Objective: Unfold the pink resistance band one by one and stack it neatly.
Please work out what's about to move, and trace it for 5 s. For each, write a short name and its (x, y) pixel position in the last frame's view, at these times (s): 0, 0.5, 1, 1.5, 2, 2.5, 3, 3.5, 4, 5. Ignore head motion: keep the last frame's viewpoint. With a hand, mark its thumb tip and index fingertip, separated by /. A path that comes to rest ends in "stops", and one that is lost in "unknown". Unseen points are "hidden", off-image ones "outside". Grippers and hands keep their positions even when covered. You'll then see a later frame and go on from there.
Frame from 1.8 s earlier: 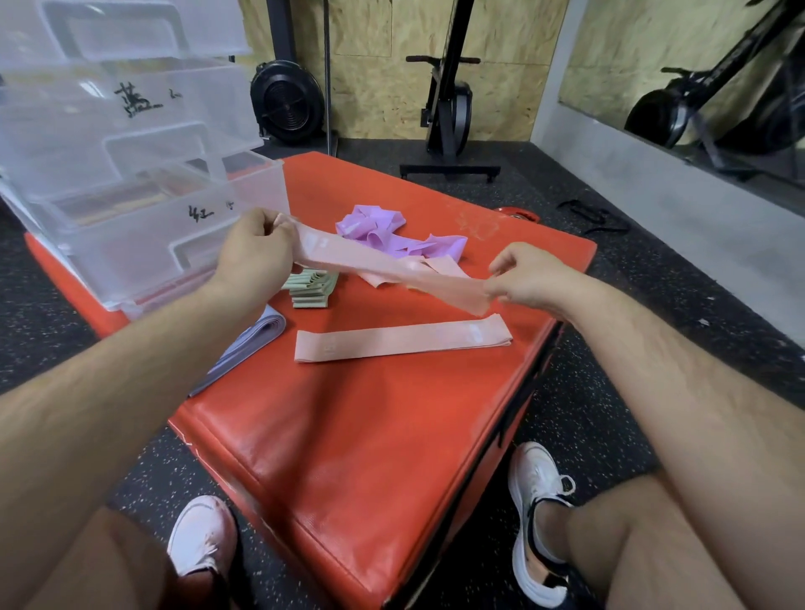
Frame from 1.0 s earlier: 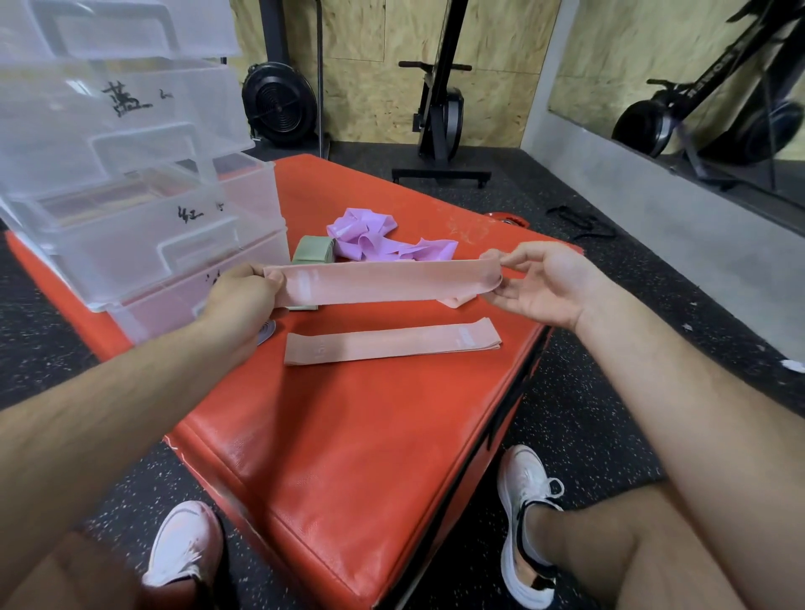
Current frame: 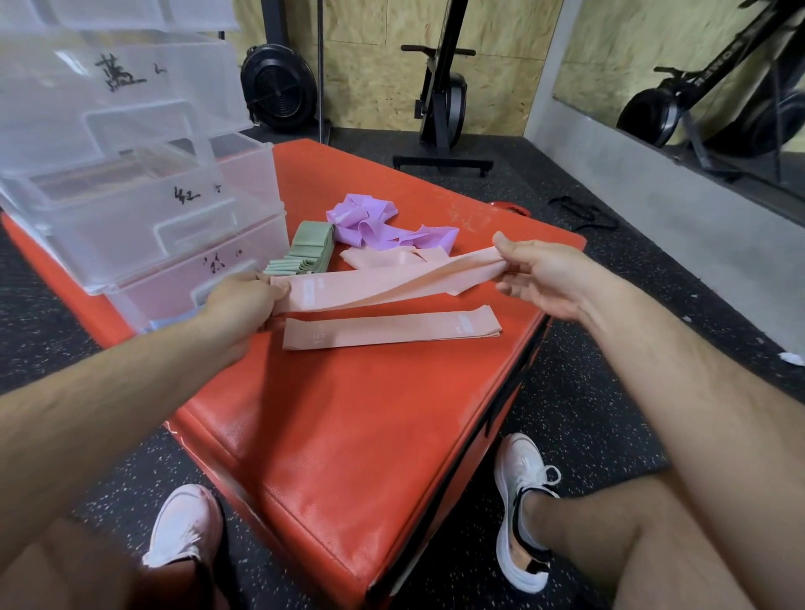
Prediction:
pink resistance band: (392, 283) (400, 285) (390, 288) (370, 340) (385, 308) (397, 286) (395, 325) stops
pink resistance band: (428, 258) (428, 258) (428, 258) (428, 258) (428, 258) (428, 258) (428, 258) (428, 258) (431, 246) (412, 188)
left hand: (286, 286)/(281, 286) (302, 294)/(287, 292) (293, 295)/(297, 289) (378, 248)/(400, 250) (382, 251)/(381, 268) (286, 293)/(299, 281) (296, 321)/(298, 322) (330, 298)/(338, 305) (400, 271)/(402, 265) (417, 181)/(384, 145)
right hand: (489, 242)/(495, 255) (508, 266)/(503, 257) (493, 259)/(499, 248) (404, 302)/(401, 285) (409, 277)/(411, 254) (502, 286)/(497, 265) (491, 316)/(480, 317) (459, 301)/(449, 298) (462, 272)/(464, 278) (430, 200)/(414, 195)

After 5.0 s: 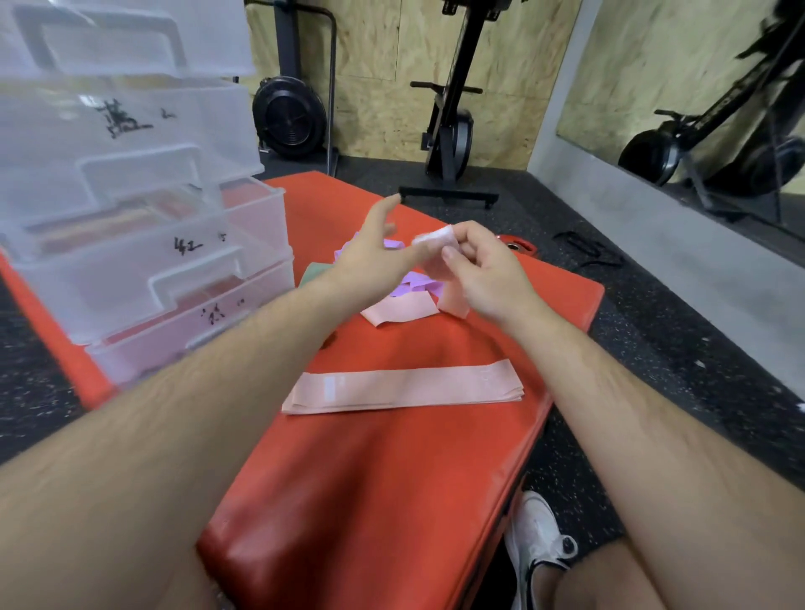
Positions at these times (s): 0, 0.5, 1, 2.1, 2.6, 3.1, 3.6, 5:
pink resistance band: (443, 258) (392, 312) (389, 355) (406, 398) (398, 389) (398, 389) (398, 389) hidden
pink resistance band: (400, 308) (400, 308) (400, 308) (400, 308) (400, 308) (393, 308) (410, 315) (404, 400)
left hand: (440, 238)/(404, 196) (374, 252)/(365, 256) (293, 285)/(284, 286) (293, 374)/(298, 377) (359, 331)/(361, 321) (370, 304)/(370, 280) (387, 307)/(384, 277) (300, 383)/(299, 378)
right hand: (452, 256)/(435, 250) (388, 291)/(388, 278) (472, 376)/(466, 359) (519, 389)/(501, 385) (379, 336)/(370, 341) (413, 292)/(403, 283) (440, 291)/(430, 270) (490, 352)/(502, 348)

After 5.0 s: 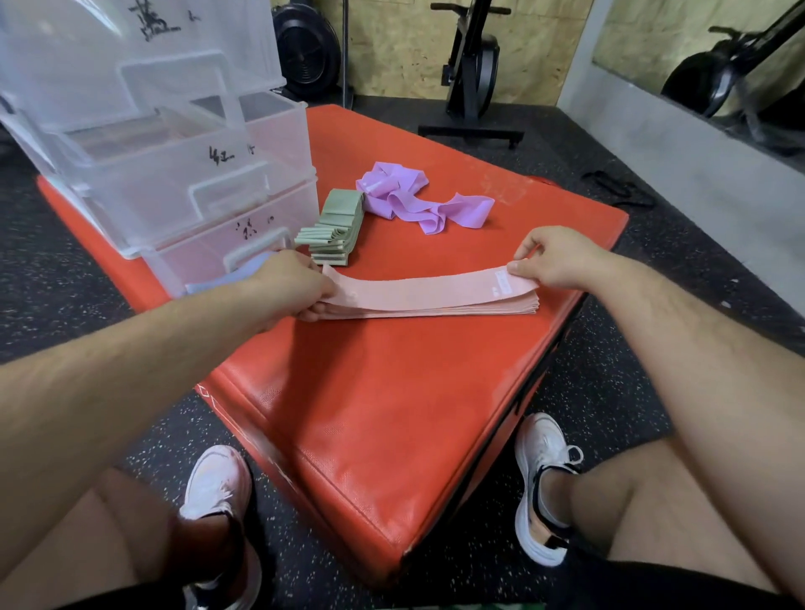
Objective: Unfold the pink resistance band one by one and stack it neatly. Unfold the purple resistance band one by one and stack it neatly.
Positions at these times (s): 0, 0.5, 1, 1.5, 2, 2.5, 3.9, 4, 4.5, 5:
stack of pink resistance bands: (425, 309) (425, 309) (442, 297) (466, 296) (416, 297) (413, 295) (394, 237) (394, 238) (397, 246) (390, 265)
bunch of purple resistance bands: (415, 200) (415, 200) (415, 200) (415, 200) (415, 200) (415, 200) (415, 200) (415, 200) (396, 198) (458, 193)
left hand: (328, 292)/(328, 288) (349, 294)/(354, 279) (414, 325)/(428, 302) (424, 322)/(442, 305) (357, 311)/(361, 287) (374, 297)/(362, 292) (391, 239)/(383, 231) (389, 232)/(384, 229) (394, 227)/(393, 221) (412, 212)/(415, 206)
right hand: (507, 270)/(519, 265) (507, 285)/(530, 289) (517, 298)/(521, 287) (536, 268)/(533, 258) (397, 278)/(402, 274) (455, 280)/(468, 282) (412, 201)/(393, 202) (408, 197)/(390, 200) (400, 202)/(389, 194) (483, 187)/(460, 180)

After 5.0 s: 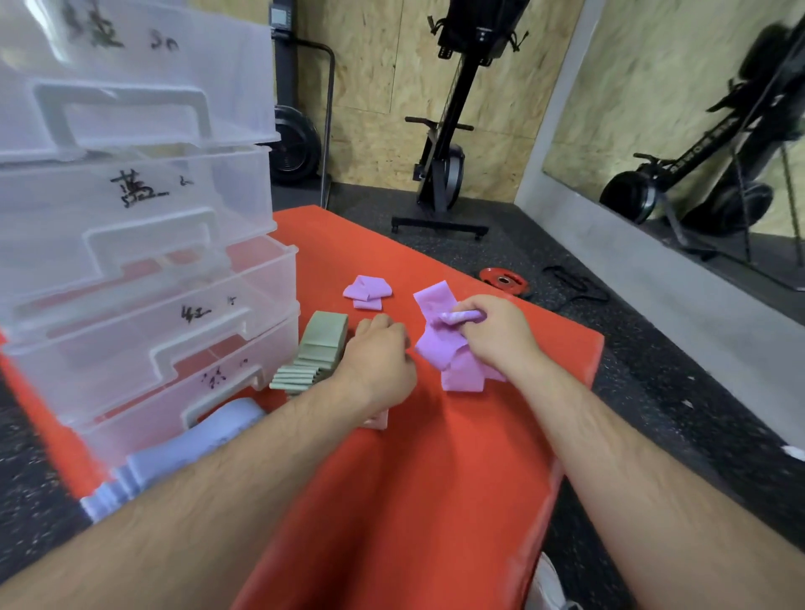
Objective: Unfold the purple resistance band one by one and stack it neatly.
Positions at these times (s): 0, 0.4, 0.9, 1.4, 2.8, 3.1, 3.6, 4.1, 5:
stack of pink resistance bands: (377, 415) (373, 413) (370, 395) stops
purple resistance band: (367, 292) (367, 292) (367, 292) (427, 245) (409, 432) (396, 452) (389, 476) (393, 471) (394, 479)
bunch of purple resistance bands: (453, 342) (462, 403) stops
left hand: (403, 355)/(405, 345) (403, 352)/(405, 329) (375, 326)/(373, 301) (406, 275)/(394, 233) (335, 378)/(334, 395) (265, 420)/(263, 436) (259, 472)/(262, 461) (271, 488)/(275, 488) (409, 375)/(406, 384)
right hand: (475, 327)/(451, 319) (424, 334)/(409, 323) (363, 321)/(371, 328) (468, 230)/(446, 214) (398, 464)/(404, 455) (468, 489)/(472, 473) (510, 484)/(506, 461) (505, 484)/(501, 478) (447, 355)/(439, 358)

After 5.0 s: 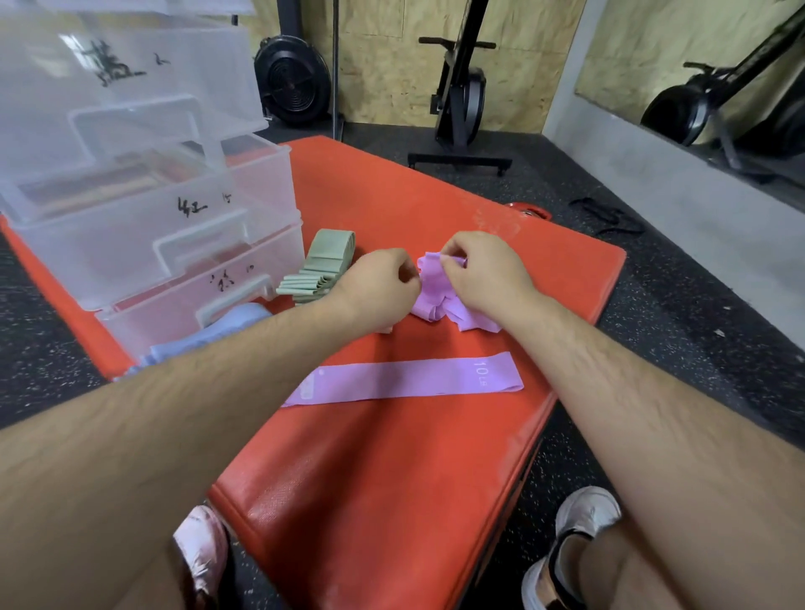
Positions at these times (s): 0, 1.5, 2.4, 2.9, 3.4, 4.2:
purple resistance band: (434, 279) (380, 268) (401, 375) (396, 394) (401, 387) (401, 387)
purple resistance band: hidden (466, 332) (466, 332) (466, 332) (466, 332) (452, 317)
left hand: (410, 275)/(408, 285) (272, 204)/(285, 219) (285, 342)/(274, 340) (283, 359)/(285, 356) (313, 355)/(321, 356) (410, 317)/(417, 319)
right hand: (450, 259)/(442, 263) (459, 302)/(476, 302) (512, 360)/(509, 356) (523, 373)/(507, 371) (495, 342)/(474, 348) (468, 323)/(465, 335)

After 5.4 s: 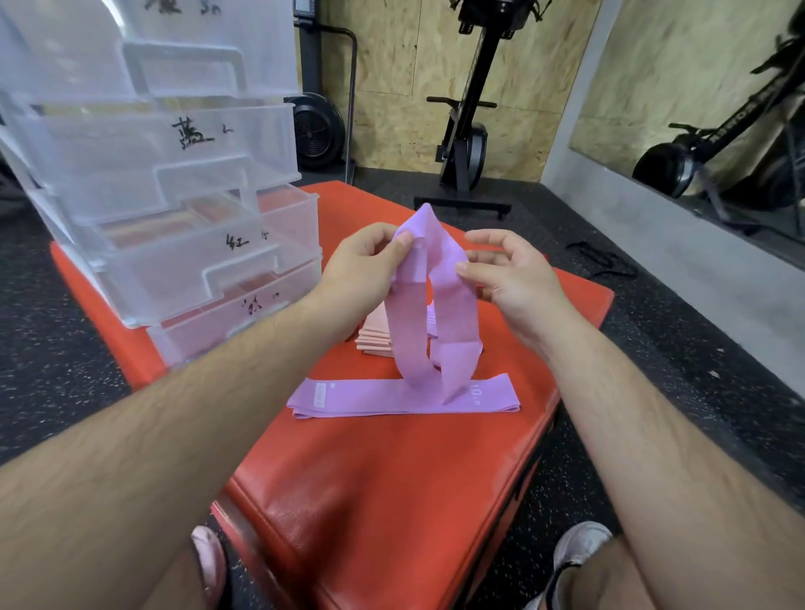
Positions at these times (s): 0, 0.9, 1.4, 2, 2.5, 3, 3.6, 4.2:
purple resistance band: (431, 296) (437, 305) (463, 282) (450, 331) (440, 336) (427, 338) (402, 311) (402, 358)
left hand: (408, 235)/(413, 252) (437, 275)/(416, 257) (431, 322)/(422, 286) (429, 274)/(425, 263) (407, 272)/(428, 269) (394, 289)/(406, 270) (315, 273)/(311, 258) (278, 317)/(274, 300)
right hand: (458, 269)/(465, 239) (458, 260)/(452, 233) (493, 248)/(498, 214) (445, 283)/(443, 276) (418, 290)/(417, 281) (402, 308)/(396, 278) (461, 347)/(474, 332) (492, 360)/(511, 380)

